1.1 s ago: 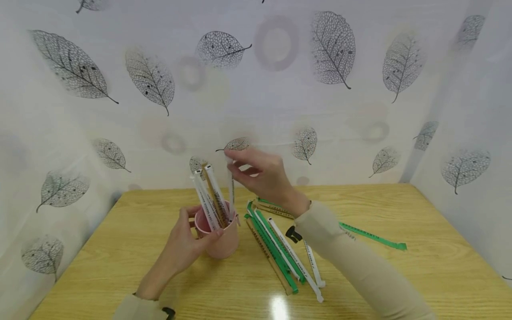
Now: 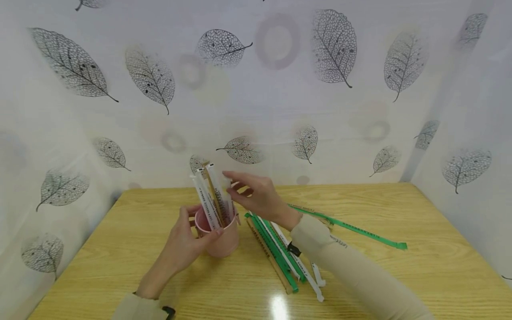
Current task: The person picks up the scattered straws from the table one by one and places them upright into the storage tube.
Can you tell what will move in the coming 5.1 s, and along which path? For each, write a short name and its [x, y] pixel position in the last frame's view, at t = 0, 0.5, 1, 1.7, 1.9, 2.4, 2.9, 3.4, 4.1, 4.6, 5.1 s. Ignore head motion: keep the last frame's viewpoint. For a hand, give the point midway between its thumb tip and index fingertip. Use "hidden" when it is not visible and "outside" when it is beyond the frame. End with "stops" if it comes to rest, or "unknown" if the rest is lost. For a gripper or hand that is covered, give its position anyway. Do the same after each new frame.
brown wrapped straw: [293, 213] [293, 213] [293, 213] [295, 210] [303, 203] [303, 177] [301, 172] [266, 175] [232, 183] [229, 195] [229, 200]
right hand: [227, 185] [265, 183] [313, 200] [322, 214] [324, 206] [321, 178] [320, 152] [280, 141] [230, 152] [224, 178] [226, 189]

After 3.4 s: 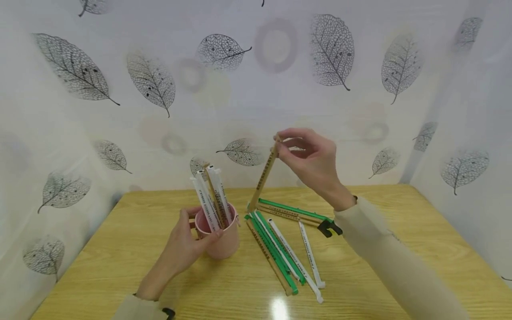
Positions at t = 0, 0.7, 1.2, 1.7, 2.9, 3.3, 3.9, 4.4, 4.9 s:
brown wrapped straw: [264, 176] [231, 184] [229, 196] [229, 201] [224, 194] stops
green wrapped straw: [294, 210] [294, 210] [294, 210] [294, 210] [294, 210] [295, 209] [300, 199] [314, 187] [282, 175]
right hand: [279, 143] [229, 153] [223, 180] [225, 191] [317, 214] [323, 221] [326, 196] [324, 161] [290, 145]

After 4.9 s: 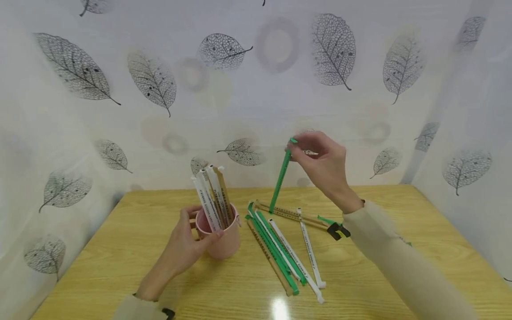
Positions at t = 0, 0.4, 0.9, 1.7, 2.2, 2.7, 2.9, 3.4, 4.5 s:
green wrapped straw: [282, 175] [252, 169] [233, 189] [231, 202] [229, 195] stops
brown wrapped straw: [293, 214] [293, 214] [293, 214] [293, 214] [293, 214] [293, 214] [293, 214] [292, 213] [309, 198]
right hand: [291, 145] [261, 136] [232, 161] [227, 188] [241, 184] [302, 217] [318, 225] [326, 231] [329, 193]

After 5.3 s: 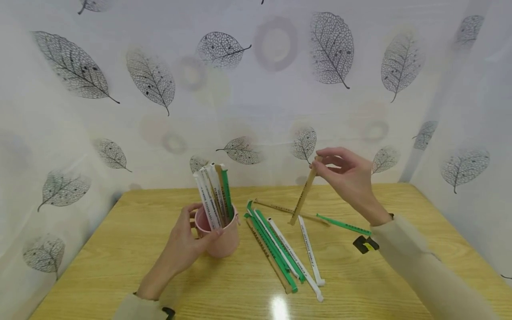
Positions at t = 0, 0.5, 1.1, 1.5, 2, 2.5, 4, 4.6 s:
brown wrapped straw: [306, 190] [270, 167] [238, 178] [235, 193] [230, 200] [217, 198] stops
brown wrapped straw: [292, 212] [292, 212] [292, 212] [292, 212] hidden hidden [292, 209] [305, 196]
right hand: [316, 160] [279, 134] [240, 147] [231, 170] [227, 189] [238, 180] [315, 215] [318, 197]

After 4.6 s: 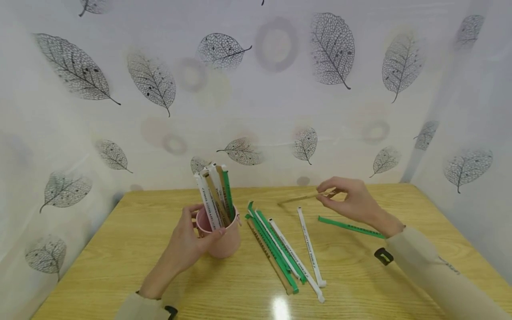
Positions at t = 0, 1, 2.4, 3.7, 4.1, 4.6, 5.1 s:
brown wrapped straw: [306, 197] [293, 173] [233, 181] [228, 199] [220, 197] stops
green wrapped straw: [365, 231] [365, 231] [365, 231] [365, 231] [365, 231] [365, 231] [326, 219]
right hand: [319, 198] [303, 149] [229, 153] [225, 188] [252, 184] [316, 209] [326, 220]

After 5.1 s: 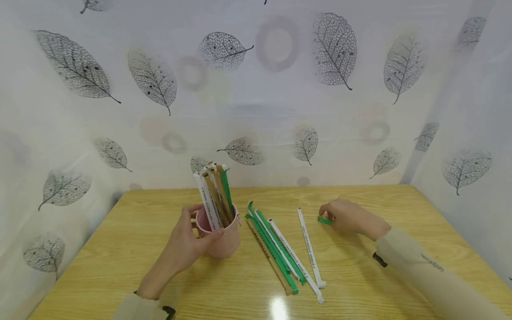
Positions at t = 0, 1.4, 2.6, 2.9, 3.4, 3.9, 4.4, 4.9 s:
green wrapped straw: [328, 221] [320, 195] [237, 171] [231, 182] [230, 194] stops
right hand: [326, 221] [308, 171] [242, 143] [232, 156] [227, 178] [228, 189] [232, 184] [277, 192]

